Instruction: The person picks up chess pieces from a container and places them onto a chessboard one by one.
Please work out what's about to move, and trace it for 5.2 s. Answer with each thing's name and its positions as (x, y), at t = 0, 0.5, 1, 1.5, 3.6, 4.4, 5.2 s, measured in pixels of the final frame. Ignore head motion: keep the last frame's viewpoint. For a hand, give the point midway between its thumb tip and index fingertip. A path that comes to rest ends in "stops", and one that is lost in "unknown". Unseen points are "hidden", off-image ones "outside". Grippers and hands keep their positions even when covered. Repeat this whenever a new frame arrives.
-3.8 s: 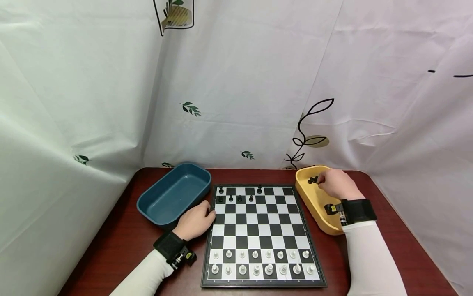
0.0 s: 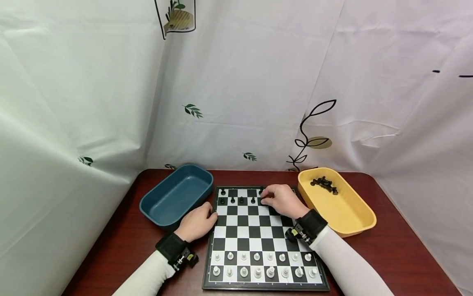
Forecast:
right hand: (263, 201) (264, 202) (264, 202) (265, 200) (323, 177) (323, 182) (331, 193)

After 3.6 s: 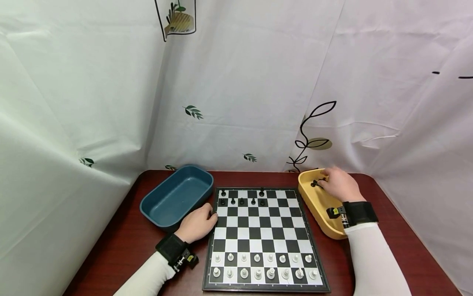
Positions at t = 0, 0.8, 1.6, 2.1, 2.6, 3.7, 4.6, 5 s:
black chess bishop: hidden hidden hidden hidden (325, 181) (316, 175) (276, 186) (272, 192)
right hand: (323, 178) (324, 183) (331, 194) (335, 193) (331, 186) (321, 172) (279, 184) (274, 190)

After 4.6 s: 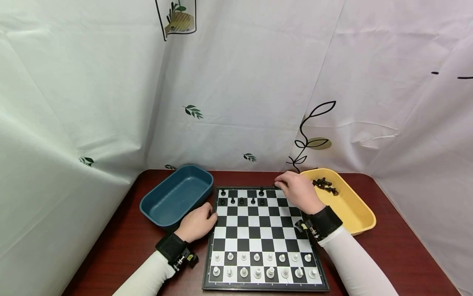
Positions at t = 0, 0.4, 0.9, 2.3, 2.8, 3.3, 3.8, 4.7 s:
right hand: (278, 184) (274, 190) (273, 190) (289, 175) (313, 169) (321, 175) (325, 181) (327, 187)

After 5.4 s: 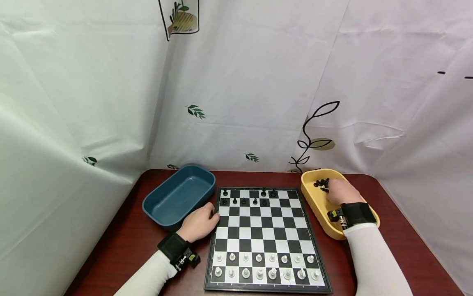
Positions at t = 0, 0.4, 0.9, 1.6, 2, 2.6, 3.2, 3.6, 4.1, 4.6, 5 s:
black chess knight: hidden hidden hidden hidden (325, 183) (322, 175) (311, 171) (292, 173) (271, 175) (252, 179) (241, 185)
right hand: (338, 196) (338, 197) (337, 198) (336, 195) (329, 189) (324, 175) (314, 172) (295, 174) (271, 177) (251, 182) (241, 187)

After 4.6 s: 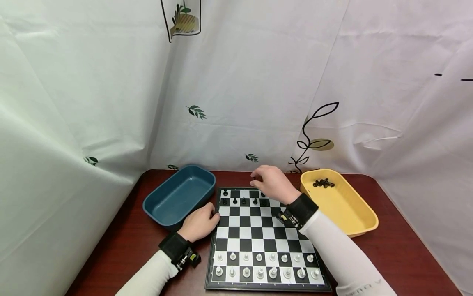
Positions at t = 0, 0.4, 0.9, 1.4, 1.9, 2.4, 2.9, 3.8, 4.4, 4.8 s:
black chess knight: (253, 179) (241, 185) (235, 191) stops
right hand: (252, 182) (241, 187) (233, 192) (233, 193) (235, 186) (260, 174) (292, 170) (318, 177) (316, 186) (314, 192)

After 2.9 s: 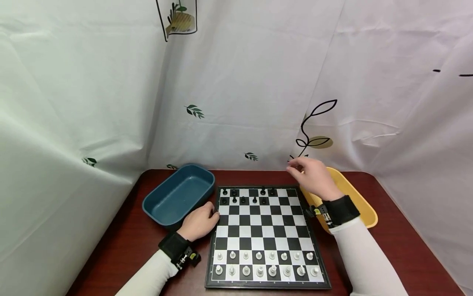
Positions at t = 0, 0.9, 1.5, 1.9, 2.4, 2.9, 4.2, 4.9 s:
black chess piece: hidden hidden hidden hidden hidden (313, 190) (315, 186) (320, 174)
right hand: (290, 168) (317, 175) (315, 185) (313, 190) (313, 193) (315, 194) (320, 191) (322, 175)

